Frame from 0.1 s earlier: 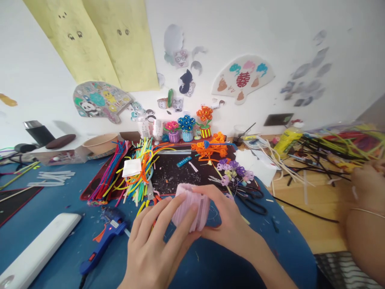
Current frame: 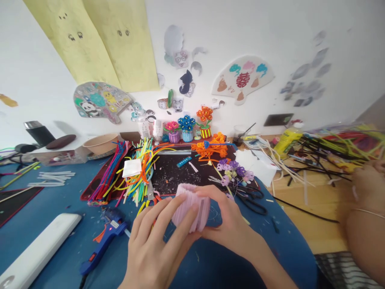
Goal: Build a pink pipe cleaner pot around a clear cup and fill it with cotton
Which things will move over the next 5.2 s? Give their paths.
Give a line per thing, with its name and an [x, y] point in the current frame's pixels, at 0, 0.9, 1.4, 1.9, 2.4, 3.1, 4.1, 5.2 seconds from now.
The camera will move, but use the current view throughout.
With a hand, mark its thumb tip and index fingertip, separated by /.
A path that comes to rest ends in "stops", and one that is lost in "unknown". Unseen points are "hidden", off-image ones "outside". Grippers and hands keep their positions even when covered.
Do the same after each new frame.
pink pipe cleaner pot: [192, 207] [191, 209] [192, 210] [192, 207] [193, 202] [193, 203] [188, 224] [195, 214]
left hand: [184, 223]/[193, 210] [181, 231]/[191, 228] [181, 231]/[187, 225] [185, 221]/[179, 198] [183, 223]/[187, 222] [179, 230]/[184, 229] [190, 207]/[193, 191] [188, 242]/[204, 229]
right hand: [193, 227]/[194, 196] [201, 226]/[196, 194] [204, 226]/[195, 193] [203, 224]/[195, 191] [195, 220]/[201, 191] [198, 221]/[201, 186] [201, 244]/[188, 192] [203, 239]/[196, 181]

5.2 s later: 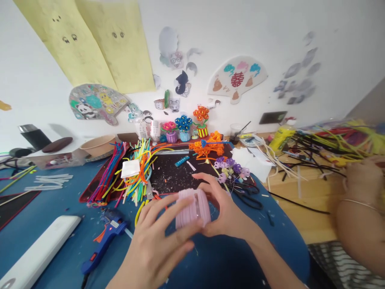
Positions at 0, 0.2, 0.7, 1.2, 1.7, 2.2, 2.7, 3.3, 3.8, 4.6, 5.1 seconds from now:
pink pipe cleaner pot: [192, 210] [192, 213] [192, 221] [191, 214] [178, 188] [174, 180] stops
short pink pipe cleaner strip: [191, 165] [191, 165] [191, 165] [191, 165] [191, 165] [187, 163] [209, 151] [186, 182] [174, 216] [174, 214] [172, 208]
left hand: [186, 236]/[201, 223] [183, 244]/[193, 222] [190, 233]/[194, 197] [191, 238]/[193, 193] [177, 196]/[178, 198] [161, 200]/[168, 194] [226, 276]/[235, 265] [204, 248]/[209, 251] [172, 227]/[173, 214] [172, 219]/[172, 216] [174, 207]/[174, 203]
right hand: [200, 233]/[192, 178] [198, 237]/[190, 179] [199, 250]/[184, 184] [201, 238]/[186, 185] [209, 194]/[203, 175] [186, 165]/[188, 160] [203, 151]/[201, 150] [188, 177]/[186, 178] [172, 214]/[177, 220] [190, 214]/[184, 211] [189, 209]/[185, 209]

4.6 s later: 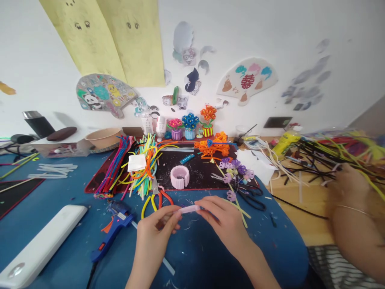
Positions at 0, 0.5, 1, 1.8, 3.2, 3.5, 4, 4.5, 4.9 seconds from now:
short pink pipe cleaner strip: [189, 209] [186, 203] [187, 209] [193, 188] [189, 190] stops
blue hot glue gun: [115, 227] [115, 227] [115, 227] [118, 225] [168, 214] [171, 213] [167, 214] [165, 213] [168, 216]
left hand: [182, 214]/[181, 211] [185, 203]/[183, 199] [180, 202]/[180, 203] [118, 235]/[111, 227] [173, 224]/[169, 231] [173, 225]/[171, 219] [169, 225]/[167, 218] [165, 224]/[163, 216] [168, 226]/[167, 217]
right hand: [200, 210]/[194, 207] [199, 206]/[194, 206] [197, 211]/[193, 212] [199, 191]/[198, 187] [194, 193]/[191, 192] stops

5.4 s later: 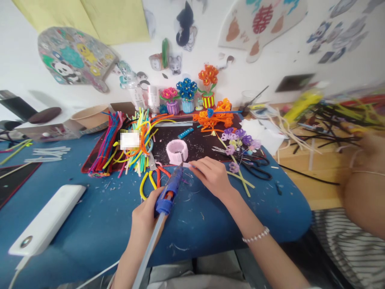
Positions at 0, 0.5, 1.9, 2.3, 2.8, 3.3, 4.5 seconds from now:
blue hot glue gun: [169, 191] [162, 188] [171, 195] [163, 192] [169, 195] stops
left hand: [166, 202]/[167, 192] [159, 199]/[159, 188] [169, 204]/[168, 193] [161, 201]/[160, 192] [166, 203]/[165, 198] [168, 201]/[166, 203] [169, 202]/[166, 204]

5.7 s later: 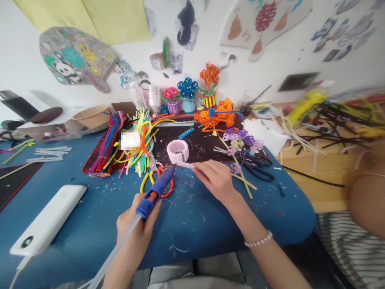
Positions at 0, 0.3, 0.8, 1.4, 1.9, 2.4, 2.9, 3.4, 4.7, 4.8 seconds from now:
short pink pipe cleaner strip: [185, 165] [184, 165] [184, 165] [183, 165] [191, 162] [200, 166] [194, 162] [191, 161] stops
blue hot glue gun: [155, 193] [154, 193] [156, 194] [151, 194] [119, 194] [119, 200] stops
left hand: [159, 200]/[154, 201] [156, 200]/[152, 203] [158, 201]/[153, 204] [152, 200]/[150, 201] [117, 206]/[111, 195] [166, 160]/[176, 151] [172, 161]/[173, 162] [179, 165]/[181, 167] [182, 165]/[182, 173] [183, 165]/[182, 173]
right hand: [195, 169]/[192, 167] [195, 169]/[192, 168] [195, 169]/[192, 168] [196, 169]/[192, 168] [204, 166]/[200, 166] [211, 169]/[210, 172] [204, 164]/[205, 170] [197, 163]/[196, 169] [189, 161]/[190, 165] [191, 161]/[192, 164]

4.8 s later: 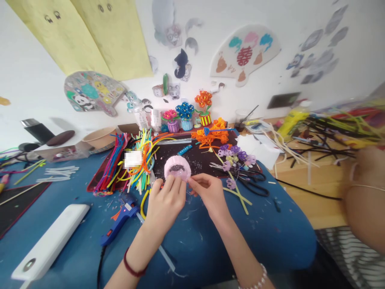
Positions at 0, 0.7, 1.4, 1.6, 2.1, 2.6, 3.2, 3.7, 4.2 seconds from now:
pink pipe cleaner pot: [177, 169] [180, 170] [178, 171] [176, 171] [186, 190] [187, 184] [189, 173] [189, 169] [190, 172]
left hand: [180, 183]/[180, 190] [183, 184]/[183, 190] [184, 187]/[186, 192] [174, 182]/[181, 184] [178, 181]/[183, 184] [181, 176]/[184, 178] [185, 168]/[189, 169] stops
right hand: [187, 179]/[188, 182] [188, 182]/[197, 168] [183, 183]/[193, 167] [192, 179]/[200, 164] [184, 175]/[182, 176] [188, 170]/[183, 172] [190, 163]/[187, 164] [189, 181]/[187, 161] [192, 163]/[187, 162]

